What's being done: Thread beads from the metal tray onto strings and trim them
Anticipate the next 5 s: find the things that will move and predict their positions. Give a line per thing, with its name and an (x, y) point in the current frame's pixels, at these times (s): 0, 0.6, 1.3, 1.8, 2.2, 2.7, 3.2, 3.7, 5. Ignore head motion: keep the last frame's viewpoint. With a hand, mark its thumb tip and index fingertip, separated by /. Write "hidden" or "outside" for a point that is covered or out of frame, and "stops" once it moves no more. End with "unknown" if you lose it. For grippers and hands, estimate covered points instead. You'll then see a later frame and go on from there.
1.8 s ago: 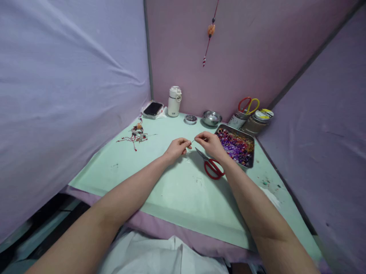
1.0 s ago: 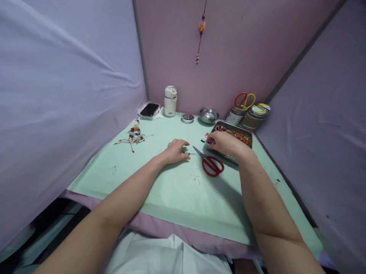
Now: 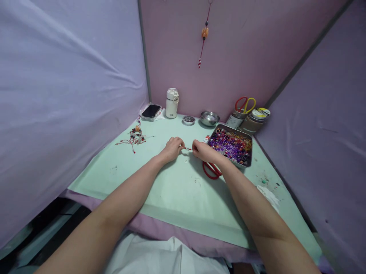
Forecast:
left hand: (183, 147)/(184, 148) (184, 144)/(183, 144) (190, 146)/(191, 146) (191, 148)/(191, 148) (191, 147)/(191, 150) (189, 148)/(188, 149) (188, 146)/(185, 148) (186, 148)/(187, 149) (189, 145)/(191, 143)
right hand: (195, 151)/(193, 150) (192, 144)/(192, 146) (193, 148)/(192, 148) (197, 148)/(195, 149) (196, 146)/(194, 148) (194, 145)/(193, 147) (189, 148)/(189, 150) (191, 145)/(189, 147) (189, 145)/(192, 147)

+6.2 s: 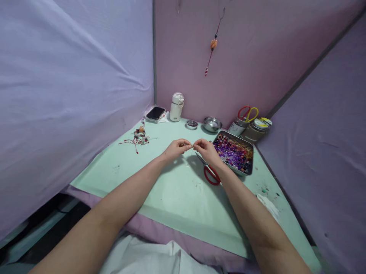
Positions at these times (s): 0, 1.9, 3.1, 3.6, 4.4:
thin string with small beads: (192, 148) (185, 156) (186, 146) (187, 147) (191, 146)
right hand: (193, 145)/(194, 147) (183, 157)/(179, 156) (186, 149)/(188, 147) (187, 148)/(190, 146) (191, 146)/(191, 144)

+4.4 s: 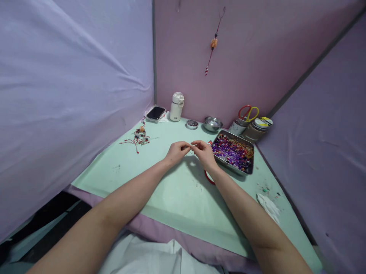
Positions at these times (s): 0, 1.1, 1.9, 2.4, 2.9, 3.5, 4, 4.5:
left hand: (190, 148)/(192, 149) (192, 145)/(192, 145) (193, 145)/(193, 145) (193, 146)/(194, 145) (191, 144)/(193, 144) (188, 142)/(189, 140) (190, 145)/(190, 144) (190, 147)/(191, 146)
right hand: (191, 146)/(192, 144) (198, 141)/(200, 142) (196, 143)/(196, 143) (194, 143)/(195, 144) (191, 146)/(191, 147) (191, 149)/(190, 150) (193, 145)/(193, 143) (192, 146)/(193, 148)

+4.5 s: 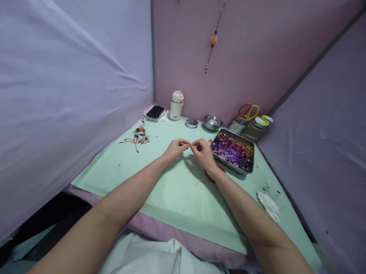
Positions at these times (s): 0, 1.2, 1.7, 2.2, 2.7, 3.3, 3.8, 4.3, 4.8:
left hand: (190, 145)/(191, 145) (188, 145)/(190, 147) (186, 139)/(189, 145) (189, 152)/(193, 145) (182, 148)/(189, 143) (180, 150)/(189, 145) (183, 153)/(192, 149) (193, 149)/(194, 152) (193, 150)/(190, 152)
right hand: (192, 145)/(193, 147) (198, 142)/(198, 145) (197, 140)/(195, 144) (191, 145)/(188, 145) (193, 146)/(191, 146) (196, 150)/(193, 153) (198, 153)/(196, 155) (199, 152)/(198, 155) (199, 151)/(198, 151)

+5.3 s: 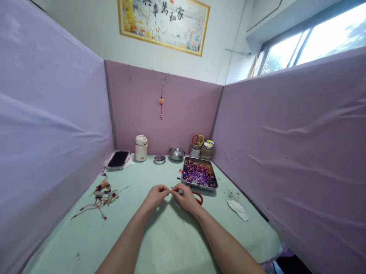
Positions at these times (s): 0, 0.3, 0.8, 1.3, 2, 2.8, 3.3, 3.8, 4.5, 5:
left hand: (170, 191)/(170, 194) (170, 195)/(168, 198) (170, 194)/(169, 197) (168, 190)/(167, 194) (167, 195)/(170, 197) (171, 190)/(173, 192) (172, 189)/(175, 190) (173, 189)/(175, 190) (173, 190)/(174, 191) (175, 191)/(177, 192)

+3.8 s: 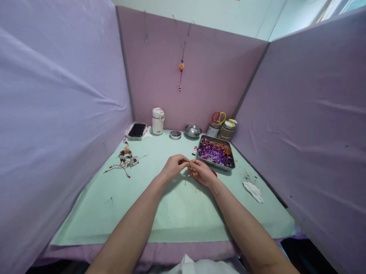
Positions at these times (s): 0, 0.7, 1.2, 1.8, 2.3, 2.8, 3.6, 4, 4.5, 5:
left hand: (188, 162)/(190, 163) (189, 162)/(189, 164) (191, 163)/(193, 165) (186, 161)/(186, 161) (188, 162)/(187, 163) (185, 157)/(185, 158) (187, 158)/(187, 158) (188, 159)/(188, 158) (190, 161)/(190, 162) (193, 165)/(193, 166)
right hand: (189, 162)/(190, 164) (190, 161)/(191, 162) (188, 164)/(189, 166) (188, 167)/(184, 163) (184, 169)/(181, 168) (187, 165)/(186, 168) (189, 164)/(190, 167) (189, 163)/(190, 166) (190, 161)/(192, 165) (192, 162)/(192, 162)

